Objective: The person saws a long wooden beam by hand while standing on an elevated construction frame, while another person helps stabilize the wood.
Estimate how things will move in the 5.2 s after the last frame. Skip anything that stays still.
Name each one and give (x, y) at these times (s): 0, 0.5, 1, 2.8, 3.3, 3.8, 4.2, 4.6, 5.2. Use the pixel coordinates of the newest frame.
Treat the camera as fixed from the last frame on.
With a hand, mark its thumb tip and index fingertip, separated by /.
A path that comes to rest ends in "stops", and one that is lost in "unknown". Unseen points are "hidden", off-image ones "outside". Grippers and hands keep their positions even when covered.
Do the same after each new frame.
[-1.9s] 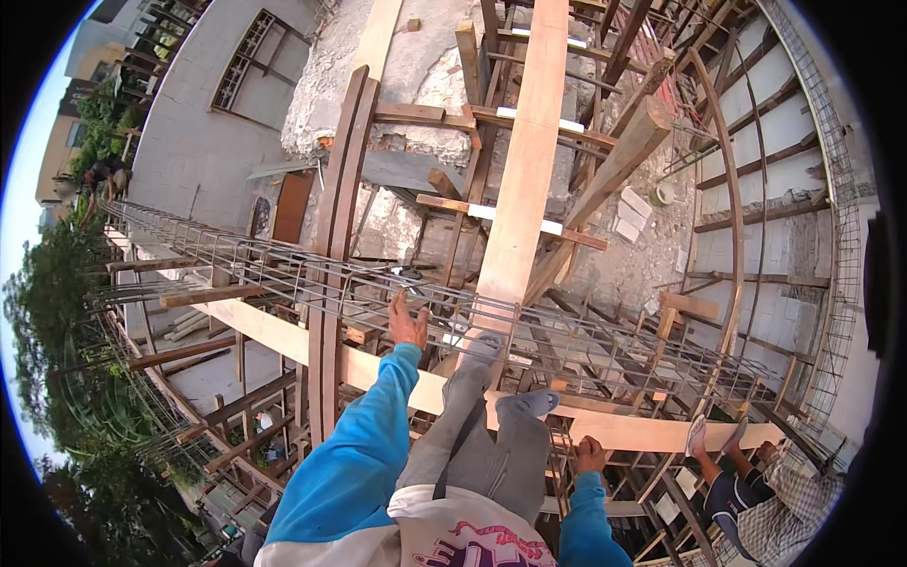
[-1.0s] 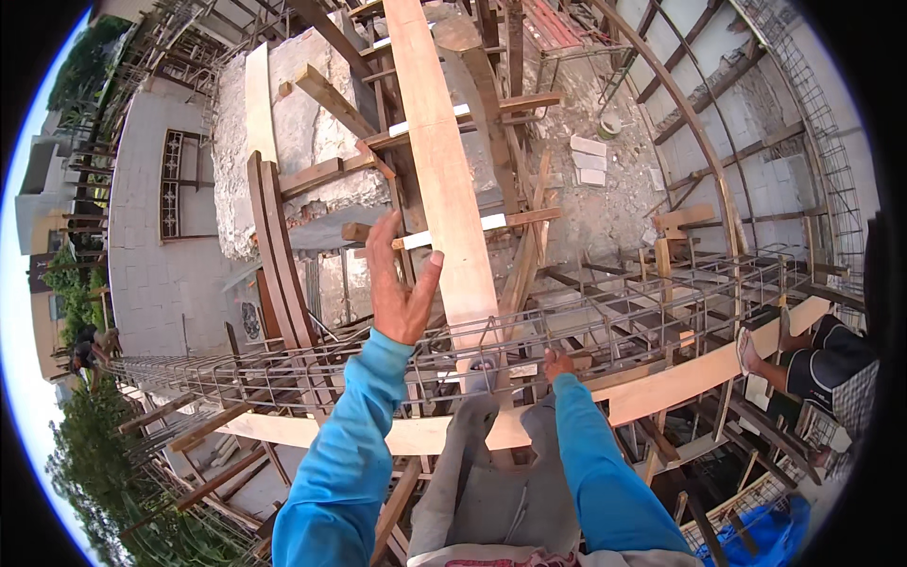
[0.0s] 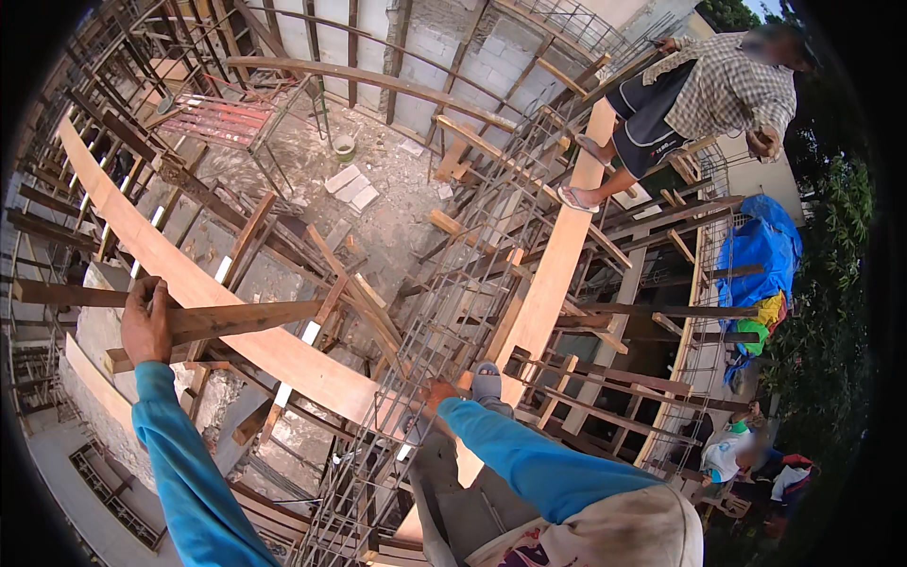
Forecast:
left hand: (161, 283)/(157, 281) (164, 286)/(161, 285) (164, 286)/(152, 271) (603, 499)/(600, 496) (511, 546)/(506, 541) (559, 516)/(559, 508) (555, 509)/(555, 501) (525, 532)/(525, 526) outside
right hand: (421, 389)/(429, 381) (483, 379)/(489, 368) (575, 385)/(587, 372) (530, 331)/(529, 321) (430, 445)/(430, 435) (390, 542)/(386, 538) (425, 541)/(421, 535) outside outside

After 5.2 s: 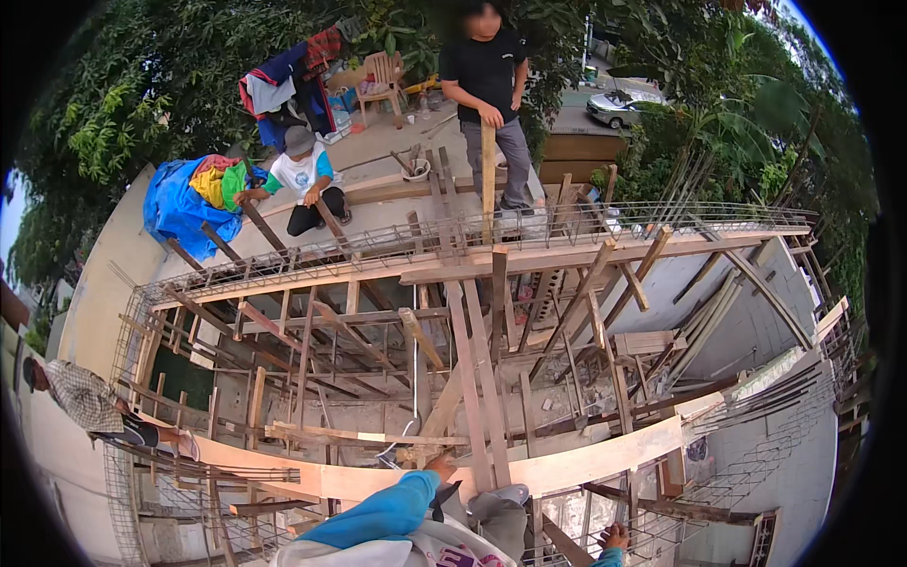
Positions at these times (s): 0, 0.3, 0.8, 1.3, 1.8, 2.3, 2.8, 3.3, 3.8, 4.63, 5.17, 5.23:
left hand: (455, 466)/(453, 460) (423, 479)/(418, 475) (451, 485)/(449, 487) (511, 360)/(505, 353) (576, 434)/(580, 427) (545, 428)/(545, 421) (532, 421)/(535, 412) (441, 460)/(435, 454) (496, 443)/(491, 436) (555, 464)/(554, 453) (582, 466)/(581, 453) (582, 468)/(580, 457)
right hand: (614, 524)/(615, 521) (616, 446)/(622, 438) (600, 473)/(598, 473) outside outside (556, 552)/(551, 556) (432, 558)/(425, 556) outside outside outside (593, 566)/outside (592, 565)/outside

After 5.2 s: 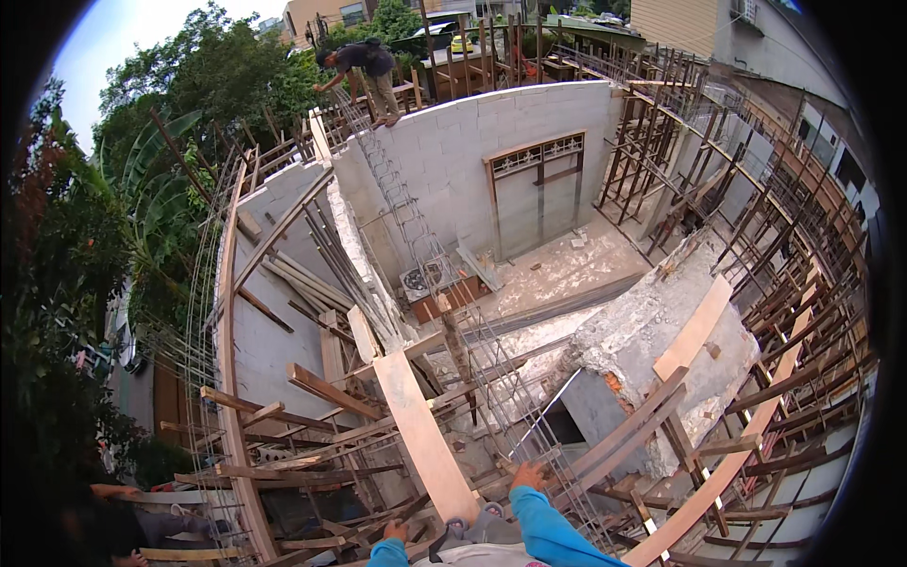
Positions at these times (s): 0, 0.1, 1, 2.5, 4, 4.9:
left hand: (409, 524)/(400, 522) (412, 523)/(403, 522) (279, 381)/(269, 382) (328, 342)/(324, 348) (321, 342)/(315, 350) (296, 377)/(292, 388)
right hand: (518, 479)/(526, 465) (517, 481)/(526, 466) (525, 488)/(530, 480) (459, 308)/(463, 319) (448, 320)/(452, 331) (451, 322)/(452, 332)

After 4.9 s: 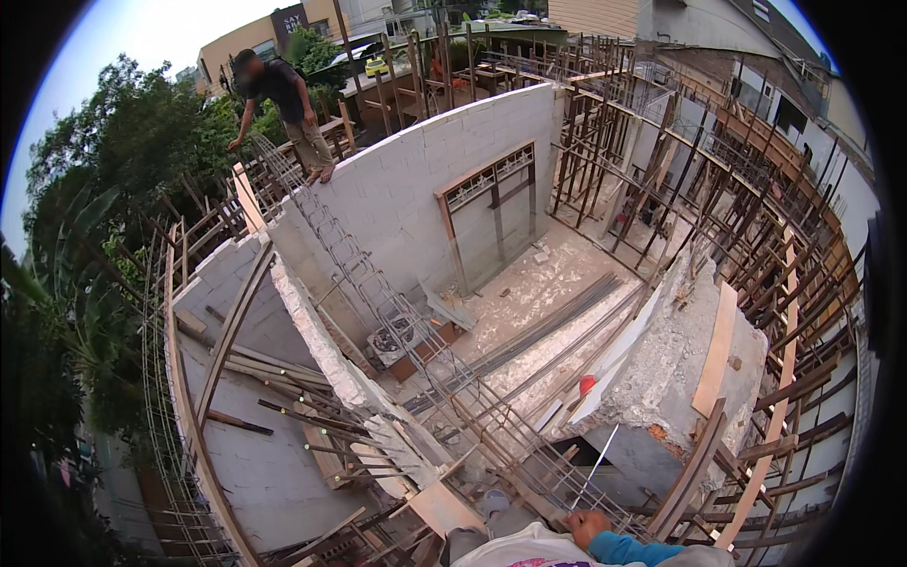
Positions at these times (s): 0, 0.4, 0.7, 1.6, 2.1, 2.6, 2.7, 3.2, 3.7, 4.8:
right hand: (570, 518)/(567, 522) (570, 519)/(569, 520) (570, 516)/(572, 514) (583, 506)/(582, 508) (569, 511)/(572, 508) (566, 510)/(567, 506) (566, 511)/(567, 506) (567, 506)/(572, 500) (345, 462)/(347, 428) (340, 450)/(348, 428)

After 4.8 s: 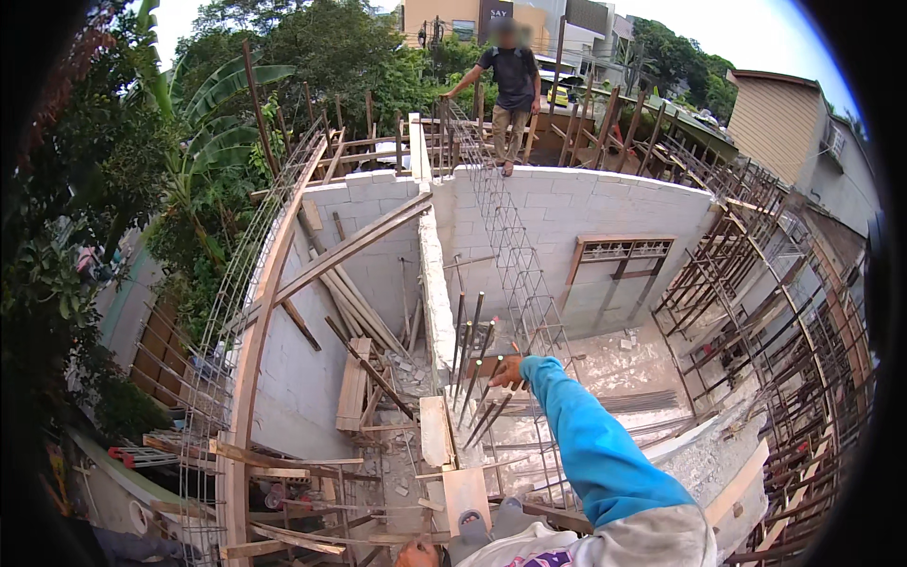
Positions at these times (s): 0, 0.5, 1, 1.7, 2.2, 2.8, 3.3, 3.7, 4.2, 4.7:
long steel rebar cage: (546, 425) (546, 425) (546, 425) (546, 425) (495, 468) (510, 493) (510, 493) (517, 485) outside outside
left hand: (430, 540)/(423, 542) (422, 543)/(417, 544) (423, 543)/(416, 543) (424, 539)/(415, 538) (431, 537)/(425, 538) (436, 534)/(430, 533) (433, 535)/(428, 533) (436, 532)/(428, 529) (423, 525)/(417, 523) outside
right hand: (490, 383)/(497, 370) (518, 242)/(542, 210) (562, 430)/(567, 420) (532, 473)/(544, 449) (487, 382)/(494, 382) (502, 376)/(509, 372) (501, 374)/(505, 373) (501, 369)/(505, 367) (490, 360)/(500, 360) (473, 461)/(470, 454)

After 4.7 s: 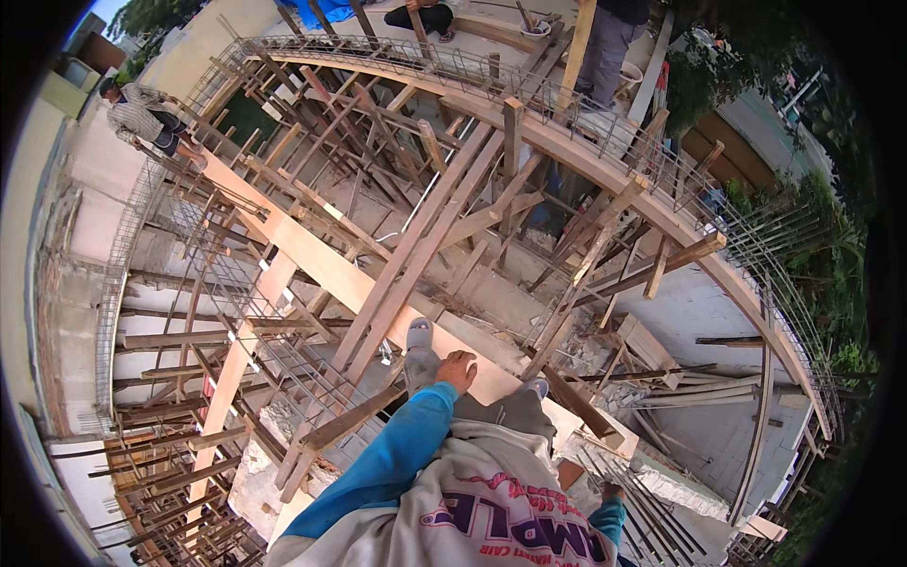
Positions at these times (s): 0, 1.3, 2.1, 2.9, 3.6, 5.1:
long steel rebar cage: (340, 411) (269, 339) (392, 150) (392, 150) (392, 150) hidden
left hand: (474, 369)/(472, 360) (296, 368)/(295, 368) (285, 223)/(289, 229) (333, 153)/(330, 157) (401, 65)/(402, 66) (437, 52)/(440, 54)
right hand: (603, 484)/(607, 483) (432, 302)/(454, 294) (434, 306)/(453, 329) (429, 311)/(438, 331) (530, 105)/(541, 119) (608, 14)/(619, 26)

